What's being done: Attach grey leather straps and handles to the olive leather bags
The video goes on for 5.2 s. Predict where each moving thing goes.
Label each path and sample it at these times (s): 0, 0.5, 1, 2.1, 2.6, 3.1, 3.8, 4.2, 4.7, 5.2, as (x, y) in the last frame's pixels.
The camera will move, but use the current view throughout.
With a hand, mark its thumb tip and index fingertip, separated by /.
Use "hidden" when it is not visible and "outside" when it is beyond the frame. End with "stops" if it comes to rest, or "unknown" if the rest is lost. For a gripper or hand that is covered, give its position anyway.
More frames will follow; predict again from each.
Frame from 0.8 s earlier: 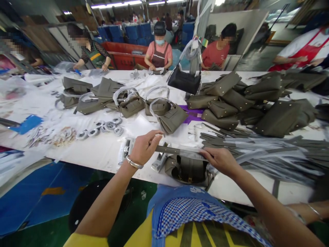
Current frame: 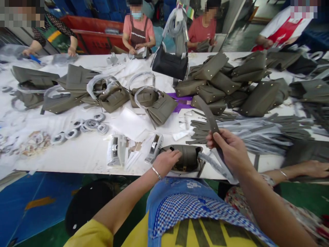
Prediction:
grey strap in plastic wrap: (220, 152) (206, 166) (203, 159) (206, 160) (200, 162) (204, 161) (211, 157) (209, 158) (211, 158) (209, 154)
left hand: (177, 159)/(181, 154) (168, 157)/(172, 153) (168, 156)/(173, 150) (169, 151)/(169, 144) (159, 145)/(160, 141) (169, 152)/(170, 148) (169, 146)/(170, 142) (181, 155)/(181, 150) (181, 147)/(181, 144) (183, 146)/(185, 145)
right hand: (214, 134)/(209, 135) (190, 153)/(190, 157) (183, 159)/(179, 157) (191, 151)/(187, 156) (198, 161)/(195, 166) (192, 159)/(187, 162) (184, 154)/(179, 149) (183, 148)/(179, 142) (176, 144)/(176, 137) (180, 140)/(174, 138)

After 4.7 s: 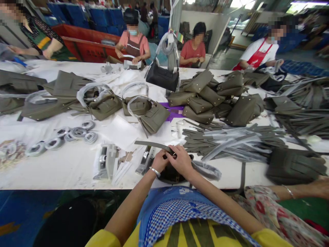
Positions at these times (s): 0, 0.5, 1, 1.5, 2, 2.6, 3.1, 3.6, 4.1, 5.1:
grey strap in plastic wrap: (202, 167) (199, 163) (191, 142) (199, 153) (196, 153) (190, 146) (193, 155) (184, 160) (184, 157) (186, 156)
left hand: (173, 156)/(173, 153) (174, 155)/(177, 155) (179, 156)/(180, 154) (179, 158)/(181, 154) (178, 157)/(179, 150) (179, 166)/(179, 152) (170, 159)/(170, 154) (173, 162)/(173, 157) (175, 164)/(175, 156) (171, 167)/(170, 158)
right hand: (168, 153)/(168, 146) (171, 149)/(166, 147) (200, 134)/(197, 134) (182, 151)/(182, 156) (182, 152)/(182, 160) (189, 146)/(186, 145) (199, 144)/(199, 152) (184, 155)/(195, 163) (177, 160)/(176, 155) (168, 157)/(168, 158)

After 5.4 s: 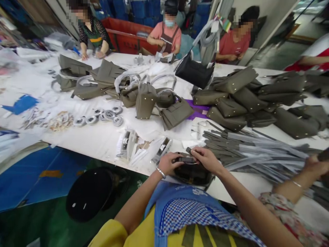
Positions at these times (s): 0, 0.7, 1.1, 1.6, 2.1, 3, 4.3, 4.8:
olive leather bag with gold buckles: (191, 172) (189, 173) (190, 172) (189, 170) (189, 170) (190, 169) (205, 166) (204, 170)
grey strap in plastic wrap: (198, 159) (208, 160) (206, 155) (199, 149) (199, 149) (208, 157) (218, 152) (225, 154)
left hand: (184, 164)/(184, 157) (183, 166)/(182, 159) (182, 164)/(181, 158) (180, 161)/(179, 156) (180, 160)/(180, 155) (151, 158)/(149, 155) (197, 162)/(200, 160) (200, 166)/(197, 163)
right hand: (191, 152)/(194, 159) (184, 161)/(188, 166) (185, 159)/(184, 158) (188, 160)/(186, 156) (185, 163)/(182, 155) (194, 163)/(191, 161) (231, 144)/(223, 141) (220, 154)/(209, 151)

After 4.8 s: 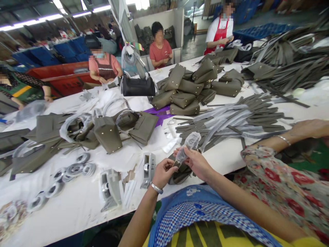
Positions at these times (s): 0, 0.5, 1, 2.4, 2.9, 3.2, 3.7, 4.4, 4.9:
olive leather bag with gold buckles: (182, 169) (188, 164) (188, 163) (189, 157) (186, 156) stops
grey strap in plastic wrap: (190, 143) (190, 144) (185, 147) (166, 139) stops
left hand: (178, 167)/(176, 165) (176, 162)/(177, 161) (168, 171)/(169, 164) (192, 156)/(183, 158) (192, 155)/(187, 158) (191, 158)/(187, 159) (190, 157)/(187, 159) stops
right hand: (185, 147)/(177, 149) (175, 178)/(171, 171) (174, 173)/(170, 170) (198, 163)/(196, 163) (194, 163)/(191, 163) stops

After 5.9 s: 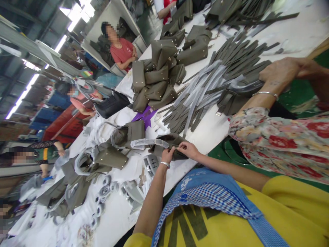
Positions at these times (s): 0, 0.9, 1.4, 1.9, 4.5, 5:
grey strap in plastic wrap: (147, 143) (168, 145) (164, 138) (160, 136) (189, 127) (189, 127)
small white tool: hidden hidden (172, 120) (182, 144) hidden hidden
olive leather bag: hidden hidden hidden hidden (155, 77) (163, 74)
left hand: (175, 147)/(175, 151) (177, 149)/(177, 151) (177, 146)/(177, 149) (177, 146)/(177, 149) (146, 163)/(149, 160) unknown
right hand: (178, 148)/(179, 149) (156, 127)/(158, 126) (167, 123)/(166, 121) (178, 146)/(180, 148) (166, 126)/(166, 126) (166, 87)/(167, 79)

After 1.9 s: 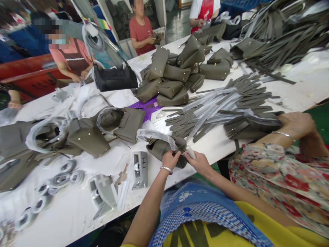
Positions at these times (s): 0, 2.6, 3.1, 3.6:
grey strap in plastic wrap: (157, 135) (190, 136) stops
left hand: (179, 152)/(177, 155) (141, 161)/(144, 158) unknown
right hand: (186, 154)/(185, 155) (174, 128)/(172, 127) (184, 88)/(187, 82) unknown

